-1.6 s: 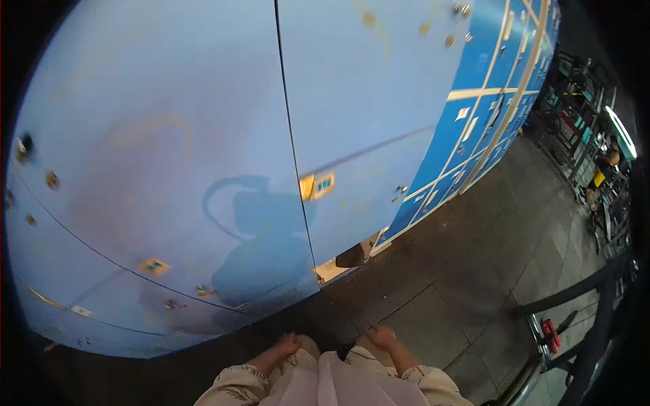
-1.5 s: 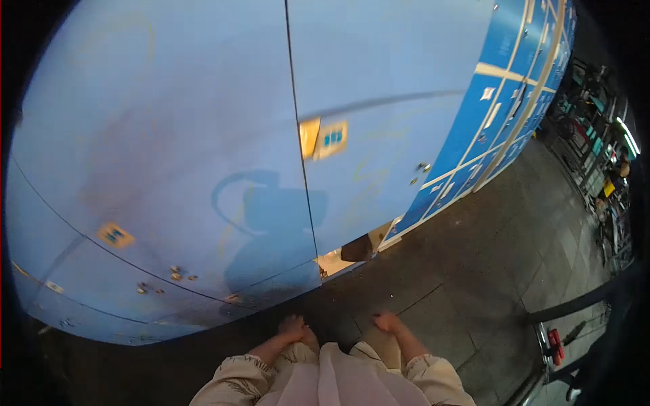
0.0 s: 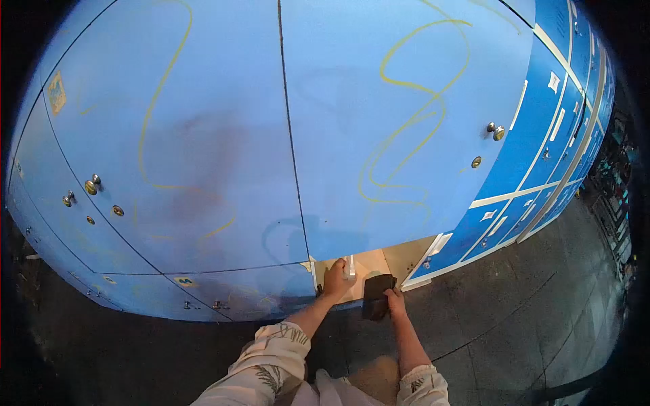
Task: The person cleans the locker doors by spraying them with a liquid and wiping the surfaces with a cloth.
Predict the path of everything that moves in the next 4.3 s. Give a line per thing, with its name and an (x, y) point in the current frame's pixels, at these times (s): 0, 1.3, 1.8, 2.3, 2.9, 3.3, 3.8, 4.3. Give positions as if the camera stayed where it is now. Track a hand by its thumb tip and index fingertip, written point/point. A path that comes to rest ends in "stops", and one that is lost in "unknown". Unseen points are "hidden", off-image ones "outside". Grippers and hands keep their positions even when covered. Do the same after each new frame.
clear plastic spray bottle: (348, 272) (37, 314) hidden hidden hidden hidden hidden hidden
dark brown cleaning cloth: (377, 296) hidden (237, 260) hidden hidden hidden hidden hidden
left hand: (355, 276)/(346, 263) (320, 351)/(312, 310) (207, 293)/(198, 200) unknown
right hand: (384, 291)/(384, 288) (322, 325)/(308, 324) (291, 297)/(278, 293) (282, 242)/(267, 251) unknown

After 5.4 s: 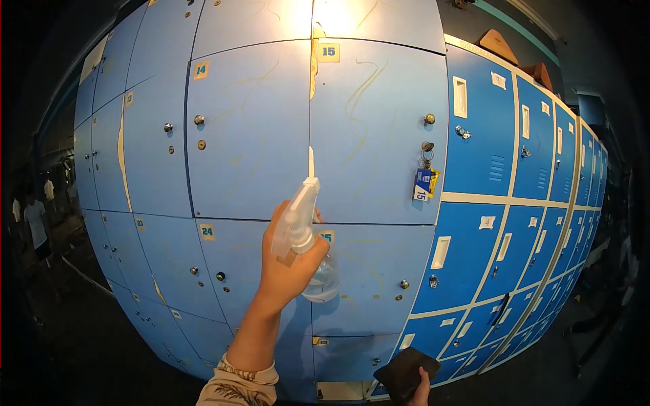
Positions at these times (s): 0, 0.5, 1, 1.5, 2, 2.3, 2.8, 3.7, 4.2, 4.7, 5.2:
clear plastic spray bottle: (308, 244) (334, 270) (333, 288) (303, 297) (273, 280) (277, 279) (286, 269) (283, 279) (272, 287) (268, 291) (270, 294)
dark brown cleaning cloth: (406, 374) (403, 372) (427, 350) (427, 213) (367, 176) (367, 168) (386, 58) (337, 179) (343, 49) (333, 216) (375, 65)
left hand: (323, 242)/(316, 206) (347, 272)/(349, 249) (346, 289)/(345, 269) (306, 277)/(299, 256) (281, 266)/(278, 249) (285, 276)/(285, 250) (290, 261)/(284, 241) (290, 275)/(288, 254) (280, 284)/(278, 261) (276, 286)/(273, 267) (278, 290)/(274, 269)
right hand: (420, 368)/(407, 367) (421, 366)/(407, 362) (459, 349)/(440, 337) (396, 235)/(404, 211) (348, 199)/(347, 169) (347, 189)/(346, 158) (366, 69)/(373, 42) (349, 203)/(322, 190) (329, 63)/(322, 34) (339, 238)/(313, 228) (370, 88)/(354, 64)

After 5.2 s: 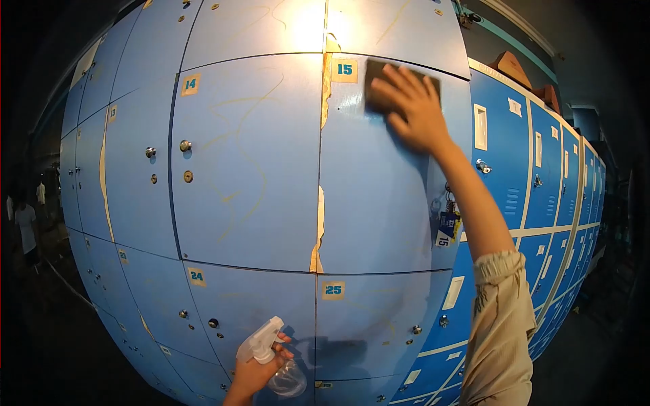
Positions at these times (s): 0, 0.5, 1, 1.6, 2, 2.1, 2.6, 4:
clear plastic spray bottle: (274, 357) (271, 362) (297, 354) (304, 358) (305, 359) (305, 358) (303, 356) (301, 361)
dark brown cleaning cloth: (400, 89) (367, 183) (361, 221) (397, 102) (360, 275) (359, 270) (425, 79) (429, 79)
left hand: (284, 354)/(277, 329) (285, 354)/(274, 333) (312, 351)/(306, 322) (319, 353)/(315, 325) (318, 353)/(313, 328) (319, 353)/(314, 329) (316, 350)/(310, 327) (311, 358)/(307, 329)
right hand: (392, 116)/(376, 86) (366, 217)/(340, 188) (357, 249)/(336, 225) (366, 127)/(372, 90) (355, 306)/(334, 282) (360, 300)/(337, 279) (401, 88)/(408, 59) (402, 85)/(413, 54)

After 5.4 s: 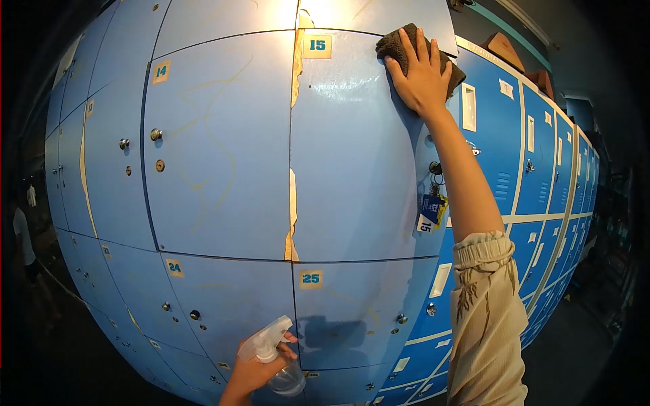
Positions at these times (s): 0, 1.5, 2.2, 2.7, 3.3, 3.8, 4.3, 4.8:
dark brown cleaning cloth: (418, 61) (354, 110) (317, 131) (319, 62) (319, 242) (391, 43) (398, 116) (405, 257)
left hand: (288, 355)/(284, 325) (276, 359)/(275, 332) (278, 359)/(278, 335) (279, 361)/(278, 339) (282, 362)/(282, 340) (278, 364)/(278, 337) (280, 363)/(281, 338) (298, 363)/(300, 336)
right hand: (388, 64)/(399, 32) (334, 145)/(321, 103) (310, 166)/(281, 128) (295, 83)/(287, 45) (324, 274)/(290, 248) (367, 51)/(369, 20) (374, 138)/(382, 96) (389, 275)/(397, 245)

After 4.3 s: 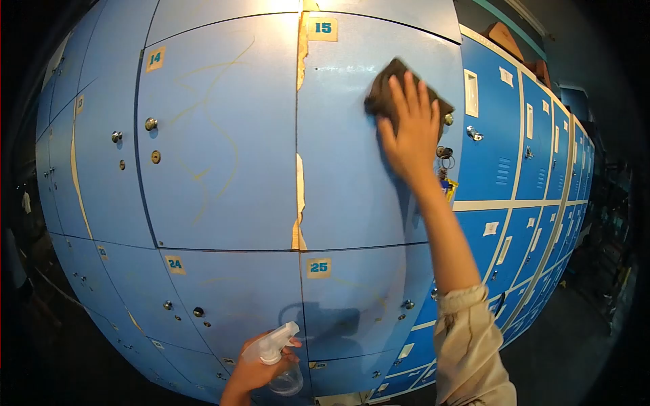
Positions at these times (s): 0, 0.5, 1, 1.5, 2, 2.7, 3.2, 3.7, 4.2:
clear plastic spray bottle: (277, 358) (299, 359) (349, 299) (396, 282) (356, 354) (289, 359) (303, 355) (316, 356) (320, 359)
dark brown cleaning cloth: (406, 99) (414, 242) (447, 347) (465, 339) (459, 146) (332, 49) (442, 52) (459, 89) (463, 180)
left hand: (293, 358)/(292, 332) (313, 356)/(312, 328) (364, 298)/(363, 252) (410, 281)/(412, 233) (366, 349)/(358, 310) (301, 354)/(290, 321) (315, 351)/(305, 317) (326, 352)/(318, 319) (330, 356)/(323, 323)
right hand: (382, 121)/(391, 79) (398, 260)/(406, 230) (469, 339)/(453, 326) (488, 330)/(473, 318) (426, 198)/(448, 149) (296, 67)/(294, 32) (421, 61)/(421, 31) (461, 108)/(455, 81) (461, 194)/(457, 162)

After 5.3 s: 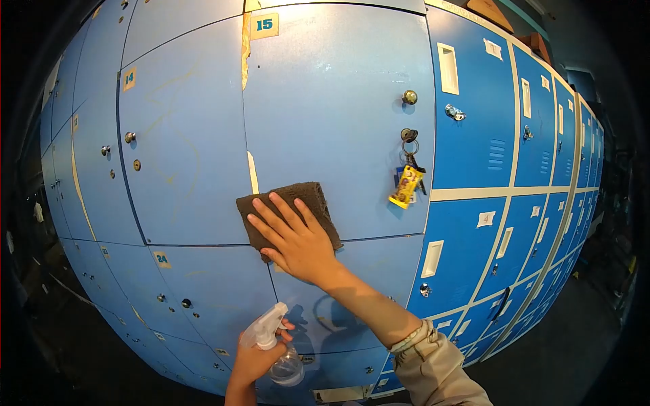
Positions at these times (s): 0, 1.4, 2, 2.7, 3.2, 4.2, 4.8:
dark brown cleaning cloth: (288, 220) (323, 225) (367, 229) (391, 228) (330, 225) (392, 224) (316, 240)
right hand: (264, 252)/(251, 216) (302, 256)/(290, 219) (336, 253)/(333, 218) (367, 250)/(364, 215) (305, 253)/(297, 216) (356, 246)/(358, 212) (294, 270)/(282, 237)

